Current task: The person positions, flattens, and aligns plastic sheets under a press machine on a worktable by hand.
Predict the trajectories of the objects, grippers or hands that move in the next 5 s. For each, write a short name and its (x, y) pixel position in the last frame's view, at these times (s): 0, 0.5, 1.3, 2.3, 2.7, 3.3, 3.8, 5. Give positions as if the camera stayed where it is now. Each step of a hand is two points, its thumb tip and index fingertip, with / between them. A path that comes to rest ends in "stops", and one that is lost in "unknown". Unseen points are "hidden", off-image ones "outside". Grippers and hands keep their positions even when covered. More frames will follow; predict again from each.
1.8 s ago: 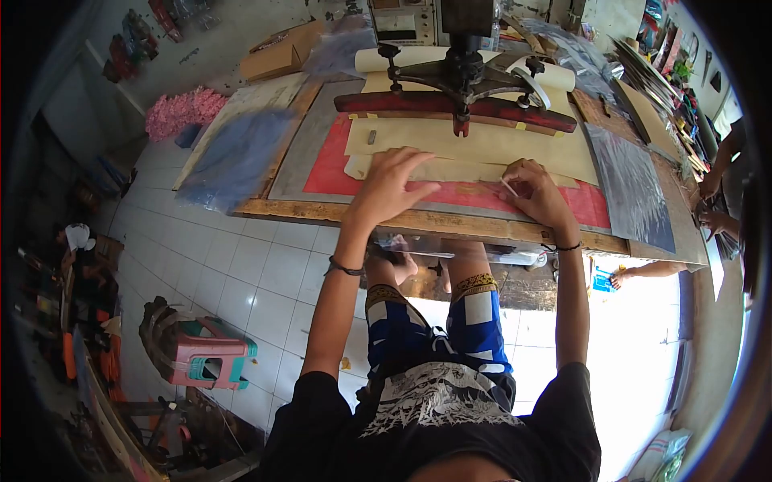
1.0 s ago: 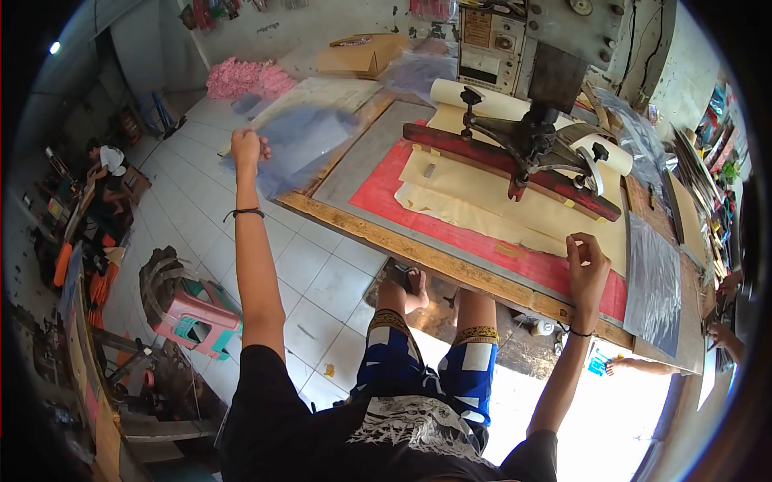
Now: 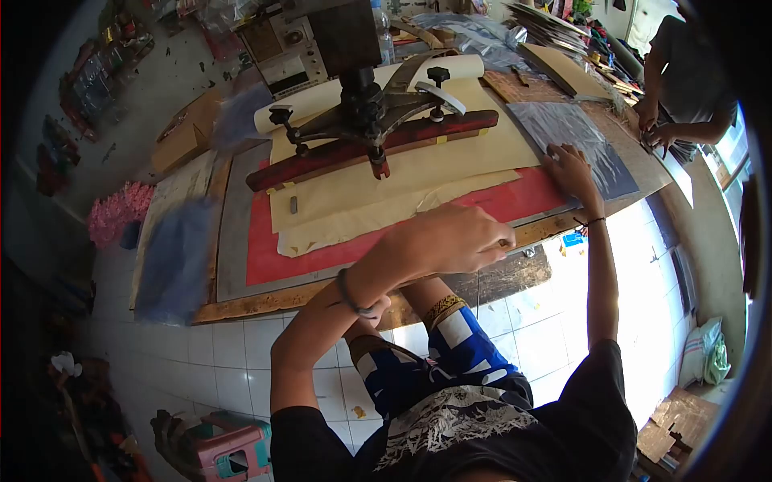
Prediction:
clear plastic sheet: (574, 145) (574, 145) (568, 141) (572, 148) (590, 151) (584, 154) (645, 173) (390, 248)
left hand: (500, 257)/(506, 244) (519, 256)/(513, 250) (523, 253)/(517, 251) (525, 253)/(529, 246) (549, 205)/(552, 178) (571, 184)/(549, 135) (571, 189)/(561, 153) (308, 233)/(307, 222)
right hand: (548, 160)/(551, 147) (555, 136)/(554, 137) (509, 111)/(513, 101) (540, 109)/(540, 112) (561, 115)/(561, 115) (602, 112)/(601, 112) (729, 169)/(727, 163) (483, 229)/(475, 214)

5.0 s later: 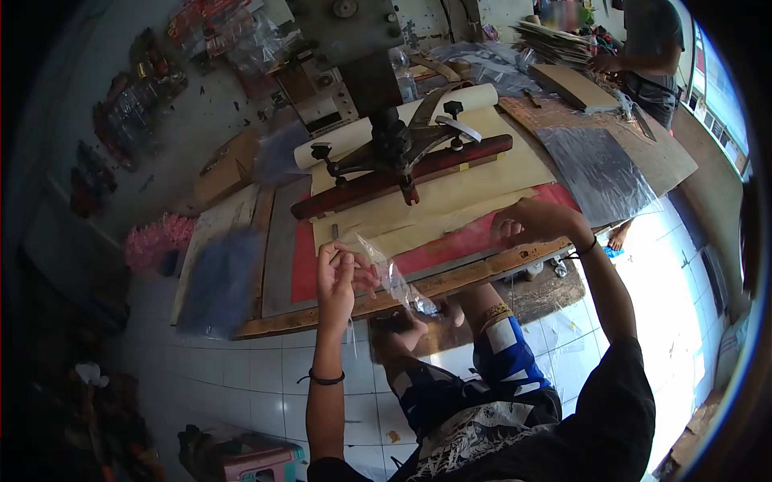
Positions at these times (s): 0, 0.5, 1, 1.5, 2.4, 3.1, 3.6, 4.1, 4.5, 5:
clear plastic sheet: (420, 259) (457, 256) (454, 269) (429, 259) (414, 254) stops
left hand: (351, 253)/(350, 244) (413, 263)/(405, 242) (422, 268)/(413, 249) (406, 246)/(383, 217) (372, 234)/(349, 211) (365, 232)/(341, 211) (354, 227)/(341, 208) (346, 261)/(339, 240) (345, 259)/(338, 240) (348, 253)/(339, 236)
right hand: (503, 243)/(495, 231) (500, 194)/(499, 190) (481, 227)/(473, 206) (458, 205)/(456, 186) (451, 208)/(445, 193) (454, 204)/(451, 190) (459, 209)/(458, 193) (477, 221)/(473, 207) stops

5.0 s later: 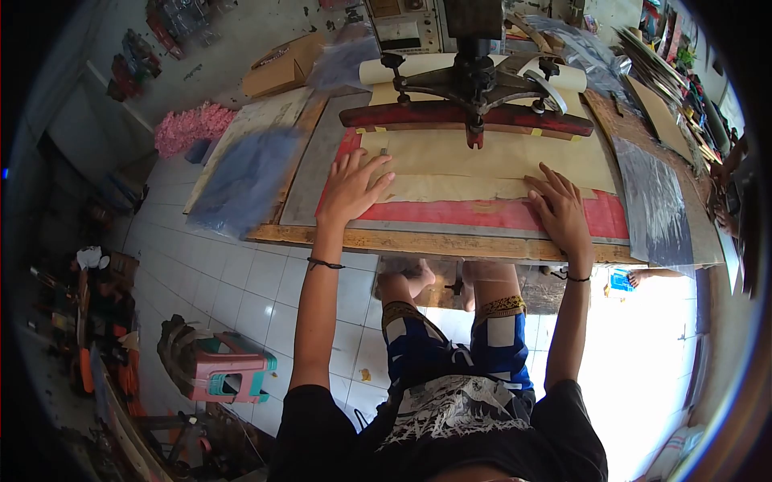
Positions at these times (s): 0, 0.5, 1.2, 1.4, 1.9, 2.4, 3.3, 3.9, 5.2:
left hand: (389, 178)/(385, 157) (384, 171)/(389, 158) (376, 183)/(376, 173) (378, 184)/(377, 173) (379, 186)/(379, 174) (377, 185)/(376, 173) (375, 185)/(376, 175) stops

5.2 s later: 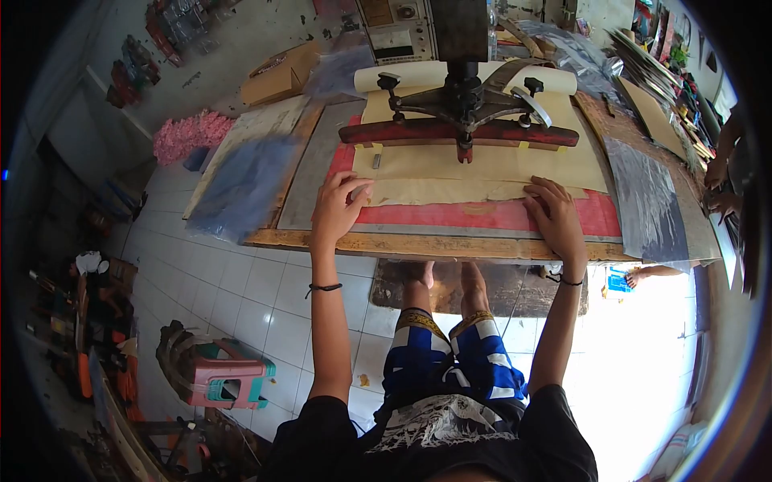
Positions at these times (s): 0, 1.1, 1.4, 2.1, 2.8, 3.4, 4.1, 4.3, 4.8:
clear plastic sheet: (448, 207) (433, 213) (447, 214) (459, 216) (470, 228) (461, 209) (457, 220) (456, 221) (454, 202)
left hand: (365, 190)/(367, 181) (367, 192)/(365, 179) (417, 200)/(410, 175) (408, 187)/(424, 175) (480, 216)/(469, 194) (417, 164)/(409, 161) (435, 190)/(426, 162) (408, 193)/(397, 166) (422, 176)/(410, 153)
right hand: (530, 202)/(530, 189) (498, 212)/(493, 186) (513, 212)/(508, 185) (516, 196)/(516, 174) (505, 224)/(504, 194) (518, 165)/(520, 163) (491, 196)/(496, 169) (524, 198)/(532, 171) (501, 182)/(510, 159)

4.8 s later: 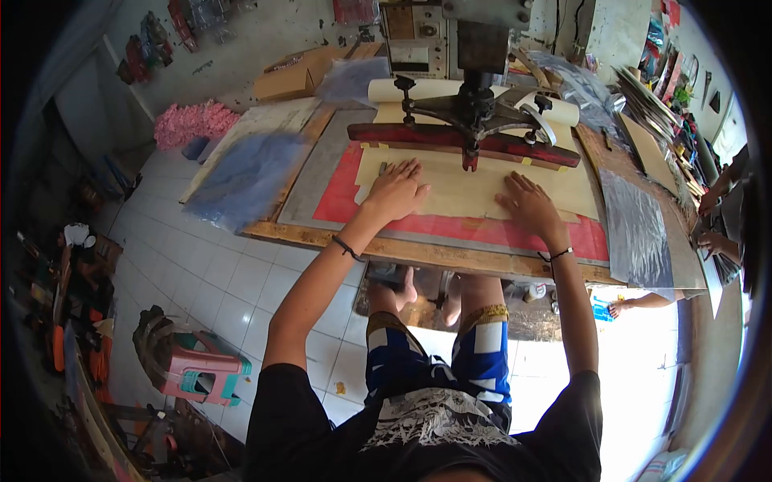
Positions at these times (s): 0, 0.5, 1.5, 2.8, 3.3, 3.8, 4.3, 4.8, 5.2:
left hand: (426, 186)/(416, 163) (417, 171)/(407, 151) (391, 176)/(389, 155) (374, 200)/(378, 183) stops
right hand: (501, 199)/(510, 179) (491, 186)/(494, 168) (501, 192)/(506, 174) (526, 224)/(528, 211) stops

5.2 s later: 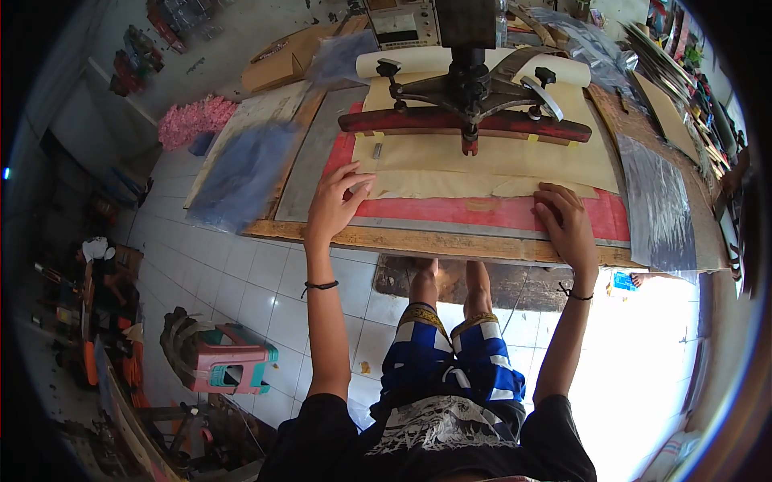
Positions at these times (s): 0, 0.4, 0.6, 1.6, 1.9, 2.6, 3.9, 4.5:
clear plastic sheet: (452, 200) (451, 200) (450, 200) (443, 199) (447, 202) (437, 205) (477, 225) (504, 236)
left hand: (366, 186)/(370, 174) (368, 187)/(372, 175) (367, 187)/(370, 175) (366, 189)/(367, 175) (366, 188)/(368, 174) (365, 188)/(366, 175) (464, 199)/(458, 175) (521, 214)/(518, 194)
right hand: (542, 207)/(541, 194) (543, 205)/(542, 193) (543, 205)/(542, 192) (532, 205)/(534, 189) (539, 197)/(540, 182) (508, 201)/(506, 175) (527, 209)/(530, 195) (541, 204)/(548, 177)

